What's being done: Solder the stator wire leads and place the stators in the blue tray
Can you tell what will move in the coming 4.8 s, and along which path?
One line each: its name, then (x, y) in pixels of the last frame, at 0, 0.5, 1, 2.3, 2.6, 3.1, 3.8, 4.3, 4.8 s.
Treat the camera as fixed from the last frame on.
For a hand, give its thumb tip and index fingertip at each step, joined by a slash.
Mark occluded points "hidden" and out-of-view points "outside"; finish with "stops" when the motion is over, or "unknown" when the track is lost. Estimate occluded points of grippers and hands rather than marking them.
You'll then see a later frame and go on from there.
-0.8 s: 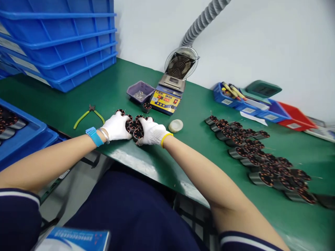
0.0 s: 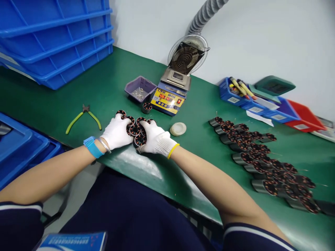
bunch of copper-wound stators: (136, 130) (135, 129) outside outside outside outside outside outside outside
left hand: (134, 135)/(131, 126) (135, 132)/(130, 124) outside outside unknown
right hand: (136, 149)/(139, 123) (139, 146)/(137, 119) (5, 160)/outside outside outside outside outside outside outside

